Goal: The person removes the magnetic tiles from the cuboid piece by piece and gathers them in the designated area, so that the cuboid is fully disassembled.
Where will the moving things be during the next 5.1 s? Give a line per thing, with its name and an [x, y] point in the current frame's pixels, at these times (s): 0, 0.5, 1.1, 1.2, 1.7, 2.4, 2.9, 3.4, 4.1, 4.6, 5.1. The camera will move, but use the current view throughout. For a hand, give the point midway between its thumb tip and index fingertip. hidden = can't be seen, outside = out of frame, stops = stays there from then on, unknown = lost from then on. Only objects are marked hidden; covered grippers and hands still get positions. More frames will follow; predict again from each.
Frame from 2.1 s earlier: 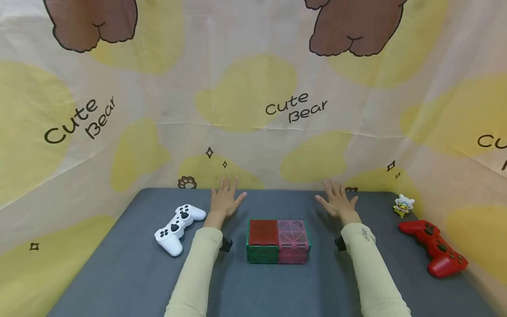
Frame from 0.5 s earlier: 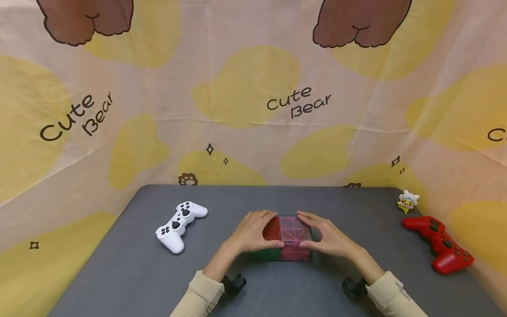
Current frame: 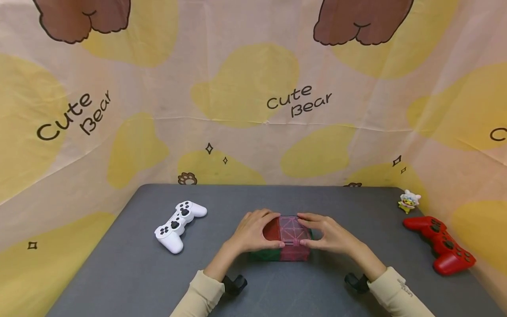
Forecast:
pink square magnetic tile: [295, 230] [295, 230] [294, 224] [294, 224] [295, 216] [299, 194] [312, 190] [317, 197] stops
right hand: [296, 232] [298, 232] [295, 226] [296, 226] [300, 218] [304, 193] [321, 189] [324, 196] [325, 196] [326, 197] [328, 193]

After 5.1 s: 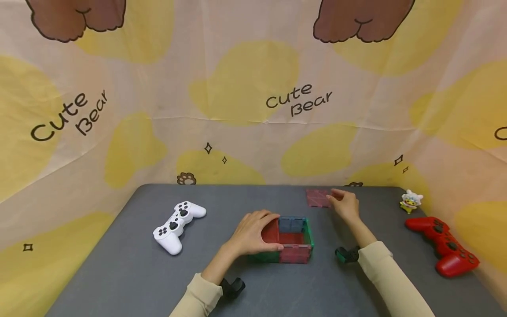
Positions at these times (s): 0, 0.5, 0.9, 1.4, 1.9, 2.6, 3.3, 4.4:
green square magnetic tile: [308, 236] [308, 236] [308, 237] [309, 234] [315, 239] [337, 214] [351, 192] [346, 200]
right hand: [328, 193] [313, 216] [305, 224] [304, 229] [317, 232] [344, 205] [361, 192] [358, 200]

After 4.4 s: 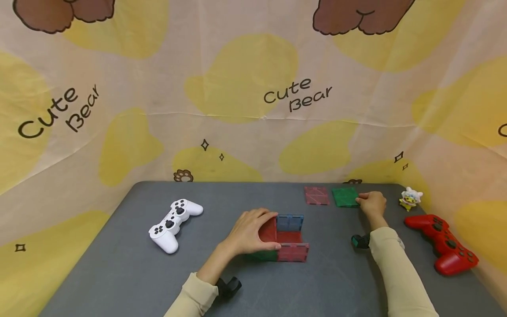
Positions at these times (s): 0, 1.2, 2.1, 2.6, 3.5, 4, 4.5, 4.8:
pink square magnetic tile: [293, 253] [293, 253] [292, 254] [294, 249] [362, 190] [369, 191] [372, 197] [372, 198]
right hand: [357, 198] [323, 203] [293, 253] [298, 248] [369, 190] [379, 190] [384, 195] [387, 198]

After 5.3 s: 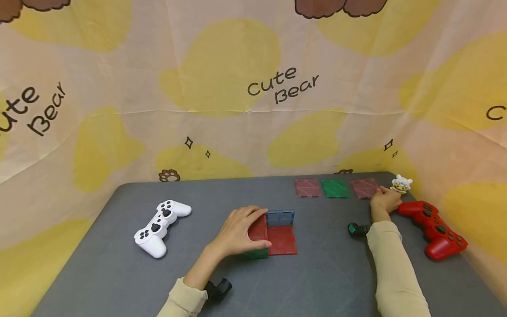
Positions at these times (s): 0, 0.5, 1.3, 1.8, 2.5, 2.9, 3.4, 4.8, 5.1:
blue square magnetic tile: [280, 218] [280, 218] [280, 218] [280, 218] [279, 221] [280, 221] [282, 215] [310, 215] [310, 215]
right hand: [381, 188] [381, 189] [378, 183] [325, 174] [283, 220] [284, 223] [290, 216] [321, 215] [322, 216]

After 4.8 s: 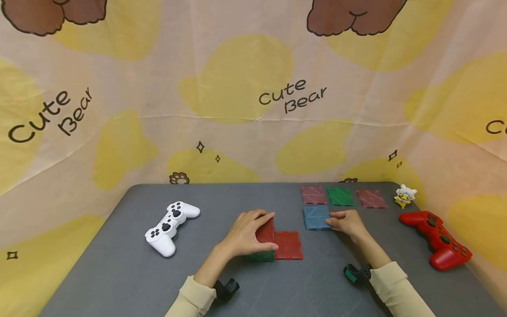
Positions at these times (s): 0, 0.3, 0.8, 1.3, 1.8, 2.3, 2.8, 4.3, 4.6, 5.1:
red square magnetic tile: [288, 245] [288, 245] [288, 245] [288, 245] [287, 245] [291, 246] [315, 231] [352, 221] stops
right hand: [326, 219] [327, 220] [327, 220] [285, 241] [284, 245] [288, 244] [321, 221] [362, 221] [345, 204] [272, 229]

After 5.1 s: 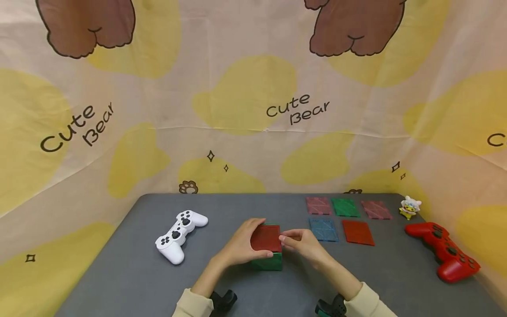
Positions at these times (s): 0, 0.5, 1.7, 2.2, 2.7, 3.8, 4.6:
red square magnetic tile: [266, 239] [266, 238] [327, 210] [361, 223] [388, 233] stops
right hand: [279, 236] [273, 240] [340, 211] unknown

